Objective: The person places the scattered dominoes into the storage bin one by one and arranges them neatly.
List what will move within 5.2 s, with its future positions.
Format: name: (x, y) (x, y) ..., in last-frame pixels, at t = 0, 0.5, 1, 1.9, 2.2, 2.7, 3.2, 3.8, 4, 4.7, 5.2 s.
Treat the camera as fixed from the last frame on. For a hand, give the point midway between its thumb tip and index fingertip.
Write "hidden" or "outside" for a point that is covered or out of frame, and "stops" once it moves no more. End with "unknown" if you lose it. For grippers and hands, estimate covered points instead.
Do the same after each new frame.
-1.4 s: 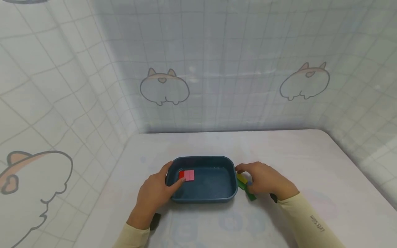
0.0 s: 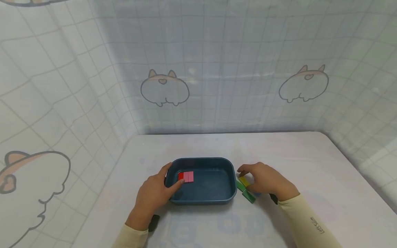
yellow domino: (244, 181) (243, 181) (243, 180) (242, 178) (242, 177) (236, 158) (213, 148) (188, 155) (184, 159) (191, 173) (193, 176)
right hand: (239, 181) (237, 181) (237, 181) (237, 179) (236, 177) (230, 158) (206, 149) (181, 157) (178, 161) (183, 174) (184, 178)

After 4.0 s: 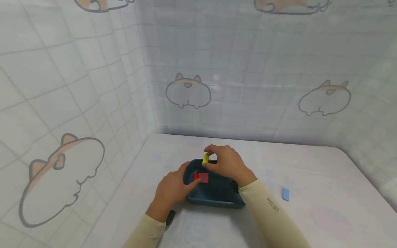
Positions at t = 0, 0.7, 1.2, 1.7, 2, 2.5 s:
yellow domino: (205, 158) (209, 173) (211, 176) stops
right hand: (198, 160) (201, 174) (201, 178) stops

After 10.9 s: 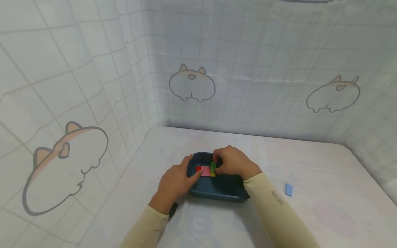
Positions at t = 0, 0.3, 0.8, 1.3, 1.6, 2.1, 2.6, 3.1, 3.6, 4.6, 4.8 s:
right hand: (210, 169) (212, 171) (214, 172) (211, 171) (210, 171) (214, 169) (242, 161) (262, 173) (267, 186) (270, 191) (271, 191)

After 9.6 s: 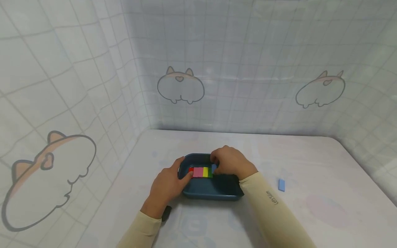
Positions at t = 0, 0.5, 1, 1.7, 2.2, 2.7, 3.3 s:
right hand: (207, 169) (209, 172) (208, 172) (209, 169) (230, 170) (254, 180) (255, 195)

